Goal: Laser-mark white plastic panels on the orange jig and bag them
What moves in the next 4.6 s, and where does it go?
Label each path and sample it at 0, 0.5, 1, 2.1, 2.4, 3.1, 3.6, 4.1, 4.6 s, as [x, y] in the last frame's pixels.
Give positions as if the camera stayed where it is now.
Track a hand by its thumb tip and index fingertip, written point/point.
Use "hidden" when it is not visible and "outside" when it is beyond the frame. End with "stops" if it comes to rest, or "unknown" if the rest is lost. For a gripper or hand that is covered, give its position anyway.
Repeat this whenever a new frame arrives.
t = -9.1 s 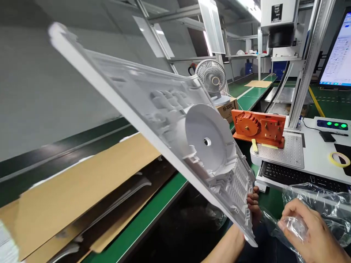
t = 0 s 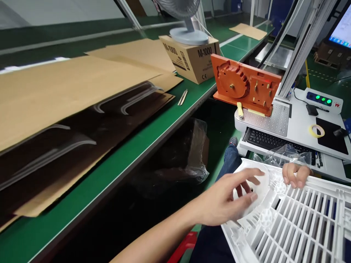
white plastic vented panel: hidden [266, 184] [247, 142] [241, 81] [242, 81] [245, 82] stops
clear plastic bag: hidden [251, 207] [259, 191] [278, 140] [276, 137] [279, 135] [280, 134] [279, 133] [284, 138]
left hand: [254, 194]/[262, 177] [212, 187]/[217, 167] [180, 153]/[172, 140] [209, 79]/[198, 68] [211, 79]/[200, 68] [214, 80]/[204, 70] [213, 72]/[205, 67] [214, 76]/[204, 68] [218, 71]/[204, 48]

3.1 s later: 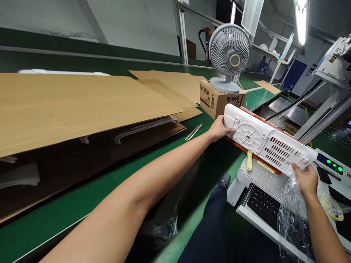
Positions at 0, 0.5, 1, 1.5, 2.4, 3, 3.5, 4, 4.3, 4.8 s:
clear plastic bag: [299, 219] [299, 218] [297, 212] [303, 221] outside outside outside outside outside outside
left hand: [236, 131]/[228, 120] [237, 125]/[230, 118] [236, 127]/[229, 118] [243, 127]/[237, 107] [253, 159]/[254, 147] outside/[314, 247] outside/[329, 256] outside outside outside
right hand: [292, 162]/[298, 162] [291, 162]/[296, 164] [290, 162]/[295, 162] [292, 164]/[298, 163] [350, 215]/[344, 207] outside outside outside outside outside

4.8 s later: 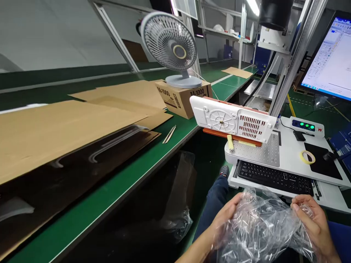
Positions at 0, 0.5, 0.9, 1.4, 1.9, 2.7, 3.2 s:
clear plastic bag: [263, 228] [282, 238] [262, 235] [262, 233] [255, 224] [279, 177] [264, 139]
left hand: [236, 209]/[251, 197] outside/[265, 249] [266, 246]/[266, 207] [253, 222]/[252, 230] [245, 212]/[246, 196] [208, 166]/[209, 165] [201, 113]/[187, 106]
right hand: [295, 204]/[296, 199] [293, 202]/[294, 200] [266, 218]/[264, 217] [278, 224]/[268, 200] [259, 225]/[261, 222] [279, 175]/[281, 168] [263, 138]/[271, 134]

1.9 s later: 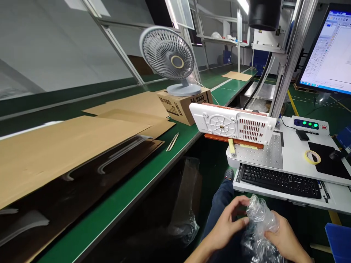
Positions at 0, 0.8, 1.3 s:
clear plastic bag: [260, 230] [282, 179] [264, 141]
left hand: [248, 219]/[248, 201] [210, 171]/[211, 170] [200, 119]/[186, 113]
right hand: [264, 231]/[266, 228] [281, 178]/[284, 170] [263, 140]/[271, 135]

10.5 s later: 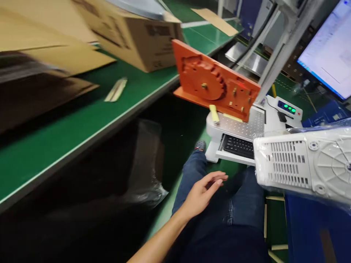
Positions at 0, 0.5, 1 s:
white plastic vented panel: hidden [282, 179] [295, 190]
clear plastic bag: hidden [281, 177] [293, 192]
left hand: [223, 180]/[226, 175] [237, 188]/[241, 178] [240, 175]/[240, 174]

